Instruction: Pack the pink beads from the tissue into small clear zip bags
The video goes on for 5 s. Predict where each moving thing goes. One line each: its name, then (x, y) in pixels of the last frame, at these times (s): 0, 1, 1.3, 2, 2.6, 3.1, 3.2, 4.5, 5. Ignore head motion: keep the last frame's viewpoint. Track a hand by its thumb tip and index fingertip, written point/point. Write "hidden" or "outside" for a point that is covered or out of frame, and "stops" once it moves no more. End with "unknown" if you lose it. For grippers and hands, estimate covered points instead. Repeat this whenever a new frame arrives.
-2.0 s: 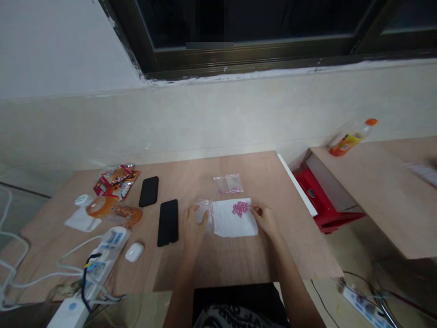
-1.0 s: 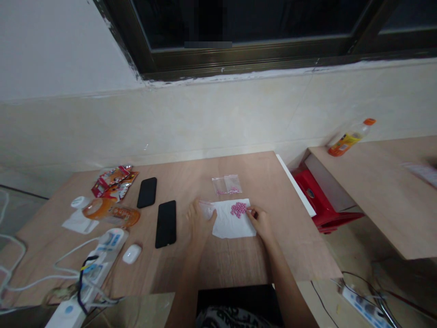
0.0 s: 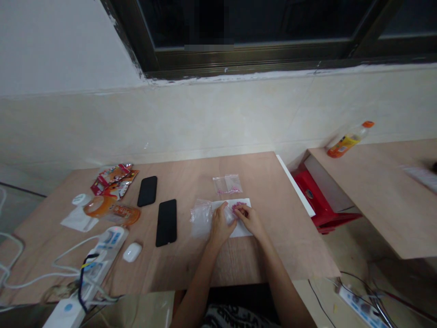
right hand: (236, 210)/(234, 210) (247, 205)/(245, 204) (246, 204)/(244, 205) (248, 209)/(246, 208) (247, 207)/(246, 208) (239, 208)/(236, 208) (243, 207)/(241, 207) (235, 208)/(234, 210) (247, 205)/(246, 204)

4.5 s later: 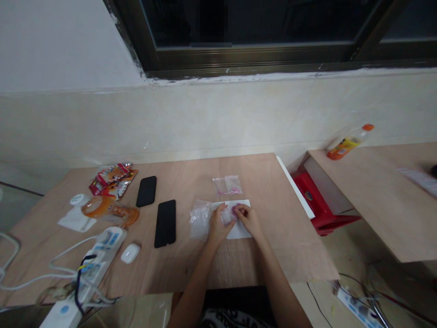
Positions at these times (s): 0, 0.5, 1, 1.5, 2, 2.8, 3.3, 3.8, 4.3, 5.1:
right hand: (235, 210)/(234, 212) (247, 206)/(245, 206) (245, 207)/(245, 207) (236, 209)/(235, 210) (245, 205)/(244, 205) (244, 205)/(243, 206) (242, 207)/(240, 209) (241, 209)/(239, 210) (244, 207)/(242, 208) (234, 211)/(232, 212)

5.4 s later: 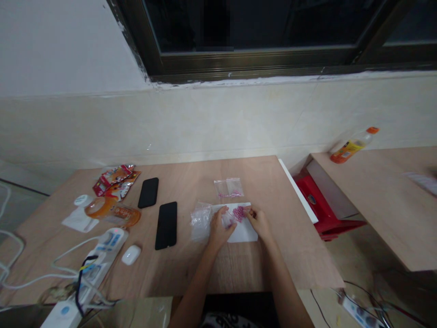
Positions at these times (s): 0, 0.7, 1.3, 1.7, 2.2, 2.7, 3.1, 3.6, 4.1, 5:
small clear zip bag: (228, 219) (228, 219) (228, 219) (228, 219) (228, 219) (228, 219) (228, 218) (226, 222) (227, 229) (230, 226)
left hand: (234, 224)/(227, 208) (234, 224)/(227, 208) (234, 224)/(227, 208) (234, 224)/(226, 208) (234, 224)/(227, 208) (233, 224)/(227, 208) (233, 223)/(227, 209) (230, 223)/(224, 210) (224, 220)/(217, 214) (228, 221)/(228, 207)
right hand: (245, 211)/(242, 211) (246, 216)/(245, 215) (241, 213)/(240, 215) (240, 212)/(237, 215) (245, 218)/(245, 217) (245, 217)/(245, 218) (245, 216)/(244, 214) (235, 220)/(233, 219) (235, 220)/(234, 209) (236, 221)/(232, 211)

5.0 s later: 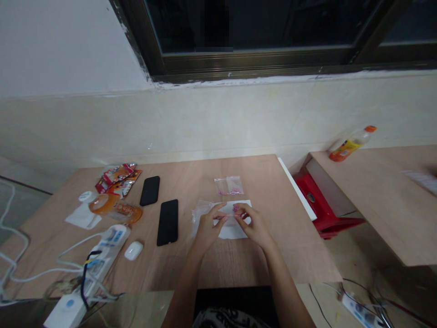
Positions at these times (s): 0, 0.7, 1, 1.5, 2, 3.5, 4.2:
small clear zip bag: (230, 222) (228, 210) (233, 187) stops
small clear zip bag: hidden hidden hidden (203, 214) (206, 208) (226, 216) (225, 217)
left hand: (228, 217)/(228, 204) (218, 209)/(218, 199) (210, 211)/(208, 203) (200, 215)/(197, 210) (212, 207)/(198, 198) (231, 224)/(225, 205) (231, 223)/(225, 206)
right hand: (236, 217)/(232, 208) (233, 212)/(233, 198) (238, 191)/(241, 181) (244, 191)/(248, 182) (250, 208)/(250, 207) (246, 214)/(245, 215) (232, 214)/(231, 215)

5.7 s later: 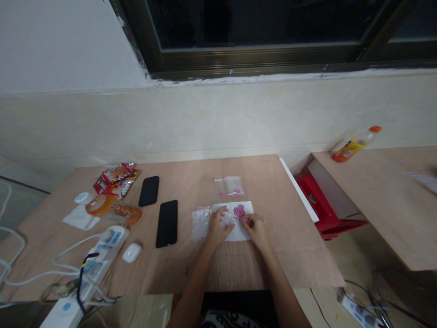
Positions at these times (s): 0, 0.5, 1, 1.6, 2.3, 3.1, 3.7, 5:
right hand: (242, 219)/(241, 221) (241, 215)/(239, 216) (243, 218)/(242, 218) (243, 218)/(242, 218) (237, 215)/(235, 216) (245, 215)/(244, 216) (246, 215)/(245, 214) (235, 214)/(233, 215)

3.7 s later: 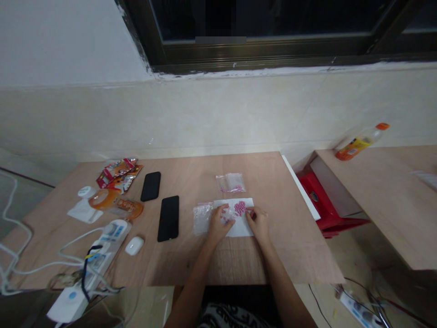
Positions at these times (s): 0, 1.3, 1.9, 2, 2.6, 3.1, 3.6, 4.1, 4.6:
right hand: (247, 212)/(246, 211) (236, 210)/(234, 211) (245, 210)/(244, 209) (246, 210)/(245, 209) (246, 209)/(245, 209) (246, 209)/(245, 210) (237, 210)/(235, 212) (235, 211)/(233, 212) (245, 209)/(244, 209)

